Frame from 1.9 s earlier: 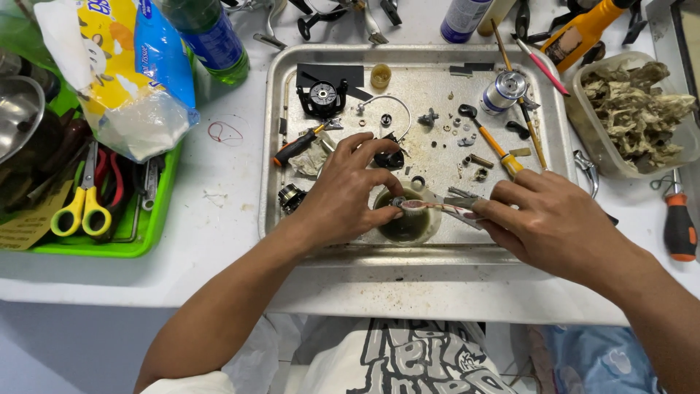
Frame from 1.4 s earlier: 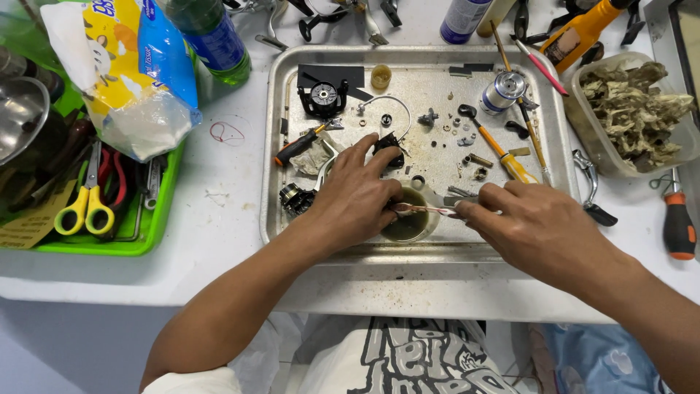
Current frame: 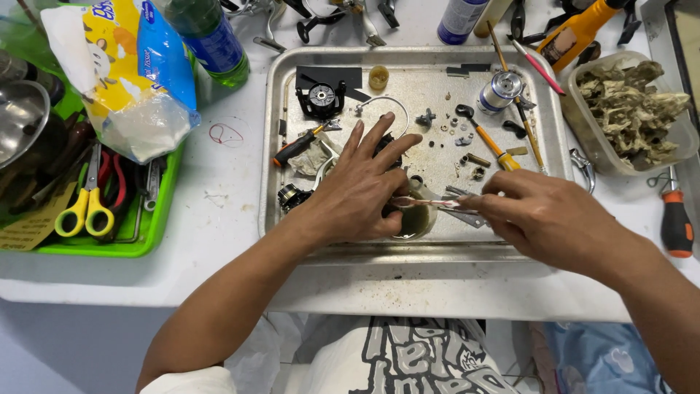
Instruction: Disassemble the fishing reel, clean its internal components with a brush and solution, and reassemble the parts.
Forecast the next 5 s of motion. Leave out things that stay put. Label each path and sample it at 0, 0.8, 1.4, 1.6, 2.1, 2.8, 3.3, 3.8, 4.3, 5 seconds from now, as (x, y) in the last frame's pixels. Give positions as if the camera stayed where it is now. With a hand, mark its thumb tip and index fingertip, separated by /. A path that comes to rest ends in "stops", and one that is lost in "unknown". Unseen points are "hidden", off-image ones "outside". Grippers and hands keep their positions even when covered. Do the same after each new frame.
toothbrush: (453, 205) (447, 207) (456, 207) (481, 193) (463, 155) (431, 162) (455, 159) (478, 139) (502, 119) (486, 118)
small gray gear: hidden hidden (396, 205) (399, 204) (411, 196) (418, 200) (416, 203) (427, 211) (424, 196) (430, 207)
left hand: (397, 218)/(397, 201) (402, 218)/(393, 203) (401, 218)/(393, 199) (396, 218)/(393, 200) (405, 198)/(409, 193) (418, 216)/(420, 189) (420, 215)/(414, 194) (432, 236)/(435, 203) (426, 216)/(430, 192) (429, 225)/(436, 201)
right hand: (486, 212)/(461, 205) (479, 217)/(453, 206) (489, 214)/(464, 203) (519, 211)/(490, 189) (466, 194)/(460, 175) (419, 193)/(427, 205) (444, 187)/(447, 200) (460, 176)/(464, 182) (484, 161)/(484, 163) (469, 155)/(462, 150)

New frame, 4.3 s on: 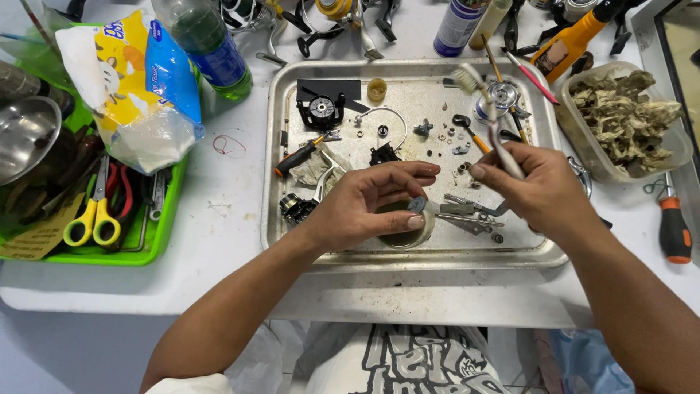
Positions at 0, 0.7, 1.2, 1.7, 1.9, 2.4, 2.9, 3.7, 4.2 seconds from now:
toothbrush: (493, 131) (477, 130) (487, 136) (467, 219) (464, 219) (451, 215) (444, 219) stops
small gray gear: (417, 206) (423, 216) (405, 209) (392, 216) (392, 216) (392, 213) hidden hidden hidden
left hand: (419, 224)/(423, 201) (422, 234)/(428, 210) (406, 225)/(405, 202) (396, 233)/(410, 211) stops
right hand: (477, 171)/(477, 173) (461, 166)/(455, 161) (490, 171)/(484, 161) (480, 229)/(492, 226) (479, 228)/(487, 220) (470, 228)/(461, 219) (462, 229)/(450, 220) (467, 228)/(461, 218) (465, 224)/(457, 214)

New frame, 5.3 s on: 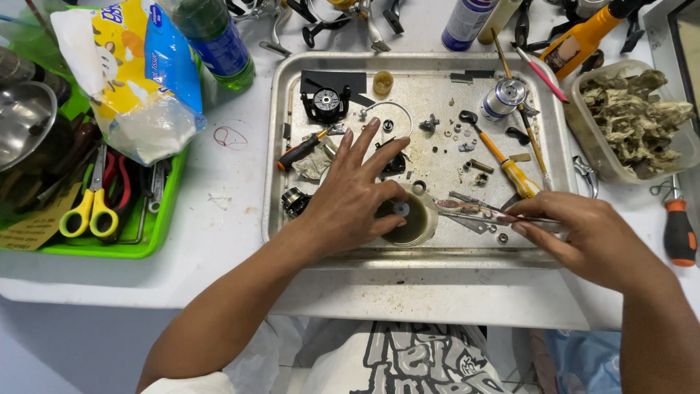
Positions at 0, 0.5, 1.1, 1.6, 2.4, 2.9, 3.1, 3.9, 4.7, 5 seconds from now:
toothbrush: (501, 218) (486, 226) (491, 227) (490, 229) hidden hidden hidden hidden hidden hidden
small gray gear: (401, 208) (397, 209) (405, 207) (413, 208) (392, 180) (389, 179) (388, 179) (392, 182) (400, 197) (402, 197)
left hand: (405, 222)/(403, 203) (398, 223)/(400, 211) (409, 222)/(408, 205) (415, 222)/(417, 202) (398, 189)/(395, 166) (394, 187)/(388, 165) (396, 188)/(389, 165) (398, 190)/(393, 170) (411, 205)/(402, 184) (411, 206)/(404, 185)
right hand: (521, 234)/(510, 214) (497, 240)/(491, 223) (491, 237)/(487, 222) (491, 231)/(491, 209) (405, 228)/(404, 212) (404, 209)/(396, 204) (395, 211)/(393, 204) (407, 211)/(396, 207) (404, 214)/(414, 214) (403, 216)/(421, 217)

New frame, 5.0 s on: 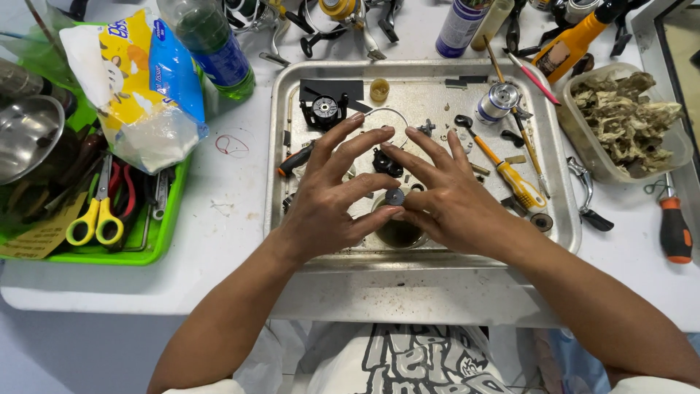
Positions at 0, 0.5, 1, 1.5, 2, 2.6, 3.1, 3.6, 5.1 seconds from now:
small gray gear: (395, 197) (396, 201) (420, 186) (405, 204) (410, 206) (459, 155) (438, 170) stops
left hand: (404, 206)/(396, 186) (403, 206)/(399, 189) (412, 218)/(402, 174) (393, 201)/(389, 196) (399, 212)/(402, 211) (392, 190)/(386, 182) (391, 190)/(385, 181) (394, 190)/(387, 181) (361, 160)/(357, 148)
right hand: (398, 217)/(416, 219) (407, 219)/(403, 214) (425, 193)/(430, 185) (409, 210)/(419, 196) (421, 209)/(421, 205) (466, 159)/(471, 150) (453, 159)/(462, 148) (493, 179)/(492, 161) (482, 190)/(484, 165)

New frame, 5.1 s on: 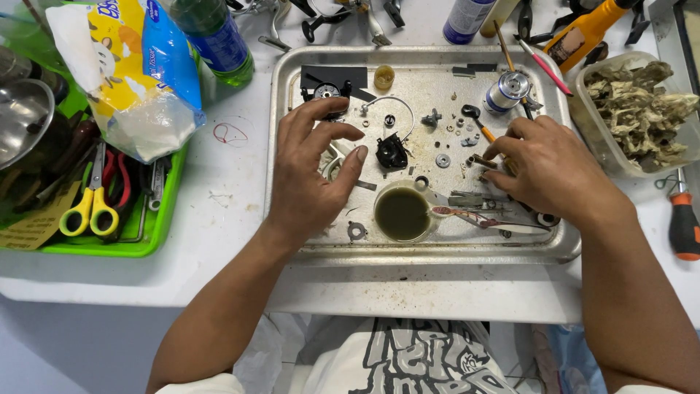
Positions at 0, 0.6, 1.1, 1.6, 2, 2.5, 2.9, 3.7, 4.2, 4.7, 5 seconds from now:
short metal bushing: (483, 175) (485, 175) (448, 182) hidden hidden hidden hidden hidden hidden hidden (418, 199)
left hand: (363, 151)/(359, 138) (367, 153)/(363, 144) (385, 175)/(380, 163) (374, 167)/(371, 159) (390, 192)/(382, 171) (399, 218)/(396, 194) (399, 219)/(399, 193) (384, 213)/(383, 201) (386, 209)/(389, 199) (412, 204)/(407, 193) (417, 203)/(416, 193)
right hand: (486, 183)/(489, 157) (488, 188)/(488, 164) (452, 199)/(454, 173) (399, 212)/(408, 209) (462, 168)/(468, 145) (475, 174)/(468, 147) (466, 177)/(462, 158) (411, 219)/(412, 212) (413, 217)/(416, 208) (419, 203)/(424, 198) (423, 203)/(425, 203)

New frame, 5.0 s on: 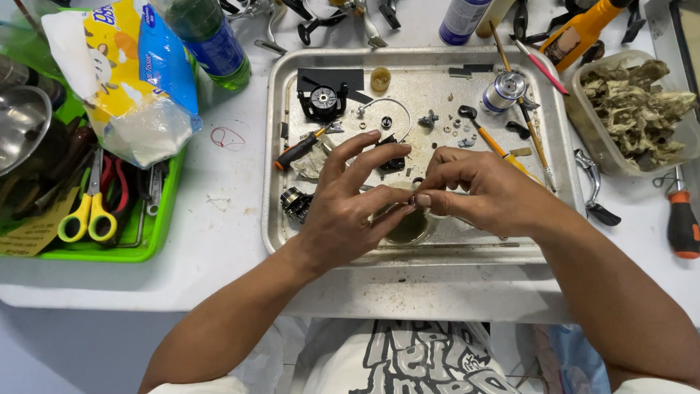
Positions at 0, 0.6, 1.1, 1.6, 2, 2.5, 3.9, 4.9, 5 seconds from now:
brass tube: hidden hidden hidden hidden hidden hidden (478, 160) (434, 192) (433, 192)
left hand: (412, 204)/(411, 195) (416, 194)/(418, 182) (413, 190)/(418, 181) (415, 196)/(414, 186) (416, 193)/(417, 185) (420, 205)/(418, 194) (416, 210)/(421, 194) (414, 205)/(409, 194) (414, 205)/(408, 193)
right hand: (418, 204)/(420, 204) (414, 197)/(417, 193) (416, 194)/(415, 186) (416, 197)/(418, 193) (428, 184)/(424, 184) (432, 194)/(436, 190) (481, 174)/(489, 152) (431, 201)/(440, 192) (431, 202)/(438, 193)

